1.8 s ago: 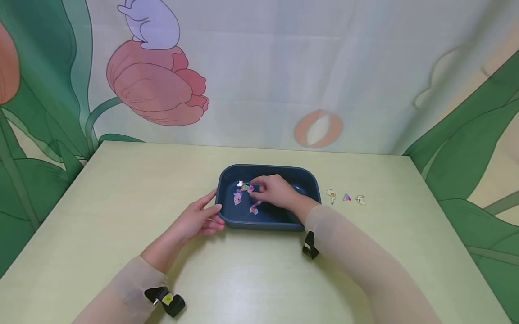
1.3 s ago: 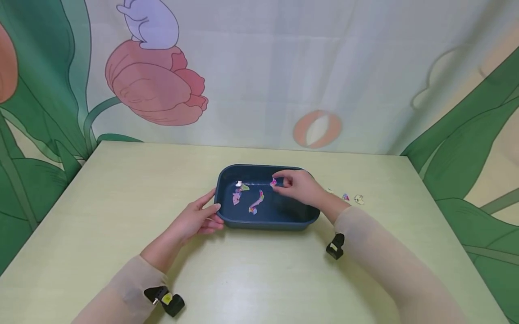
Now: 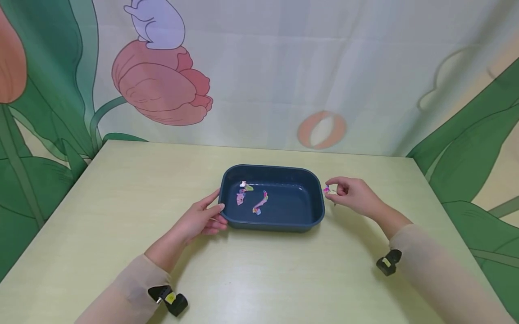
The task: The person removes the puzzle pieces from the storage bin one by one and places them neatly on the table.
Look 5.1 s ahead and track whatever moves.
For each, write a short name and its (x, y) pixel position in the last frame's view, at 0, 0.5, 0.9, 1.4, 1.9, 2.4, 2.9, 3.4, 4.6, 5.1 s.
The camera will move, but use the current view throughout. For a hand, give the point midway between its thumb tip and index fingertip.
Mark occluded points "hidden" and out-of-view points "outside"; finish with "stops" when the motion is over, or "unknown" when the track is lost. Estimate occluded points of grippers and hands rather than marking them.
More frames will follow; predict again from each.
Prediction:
small magenta puzzle piece: (327, 190) (341, 190) (357, 192) (373, 198) (377, 202) stops
right hand: (321, 189) (335, 189) (350, 190) (363, 195) (366, 198) (365, 198) (353, 180) (313, 174) (247, 177) (240, 192)

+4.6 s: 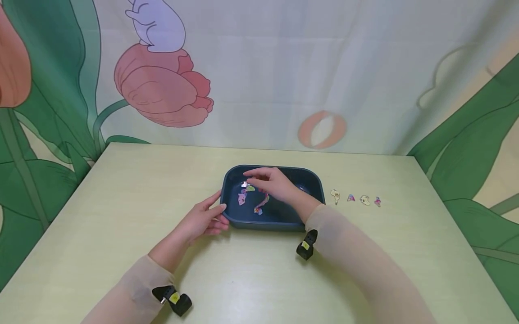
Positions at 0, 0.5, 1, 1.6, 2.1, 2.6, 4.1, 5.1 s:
wide lilac-pink puzzle piece: (242, 198) (242, 198) (241, 199) (244, 199) (242, 203) (241, 203) (255, 189) (294, 187)
right hand: (248, 177) (241, 193) (245, 196) (244, 197) (247, 195) (242, 202) (257, 189) (294, 187)

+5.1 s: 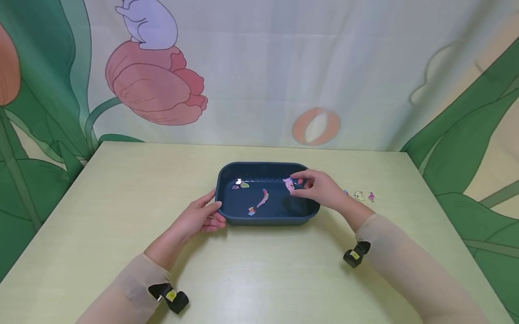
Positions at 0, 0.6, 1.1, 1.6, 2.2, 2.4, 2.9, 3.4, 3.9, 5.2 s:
wide lilac-pink puzzle piece: (289, 184) (302, 185) (315, 187) (332, 188) (351, 191) (358, 189) (371, 191) (381, 195) (386, 198) hidden
right hand: (288, 185) (301, 185) (312, 187) (328, 188) (345, 189) (351, 188) (363, 189) (372, 193) (376, 196) (349, 178)

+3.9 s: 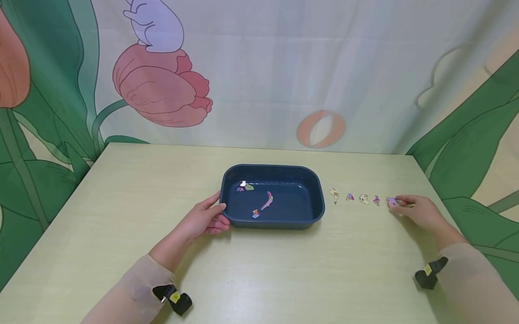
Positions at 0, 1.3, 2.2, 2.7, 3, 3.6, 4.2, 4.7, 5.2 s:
right hand: (382, 199) (354, 180) (304, 179) (283, 182) (267, 189) (258, 208) (258, 210) (260, 205) (255, 209)

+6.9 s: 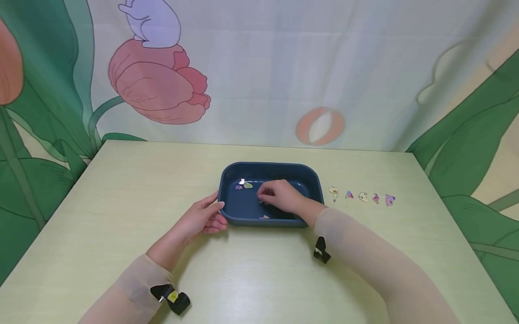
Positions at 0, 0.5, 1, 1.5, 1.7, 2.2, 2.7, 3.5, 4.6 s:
blue and orange puzzle piece: (264, 217) (264, 217) (257, 208) (255, 199) (258, 196) (288, 189) (307, 191) (327, 193) (335, 213)
right hand: (259, 197) (259, 196) (259, 205) (259, 198) (261, 195) (289, 189) (306, 191) (325, 194) (331, 210)

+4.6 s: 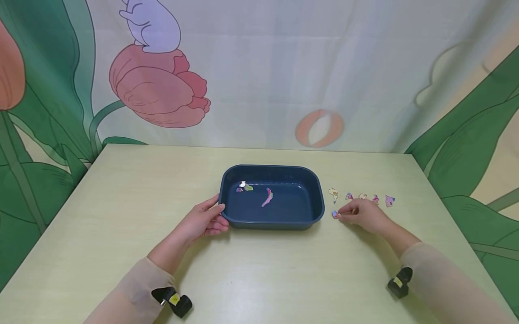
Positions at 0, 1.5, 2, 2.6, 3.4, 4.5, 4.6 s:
long curved pink puzzle piece: (268, 197) (268, 197) (268, 197) (269, 197) (267, 199) (258, 206) (258, 206)
right hand: (331, 212) (273, 185) (264, 186) (265, 195) (265, 195) (263, 199) (263, 200)

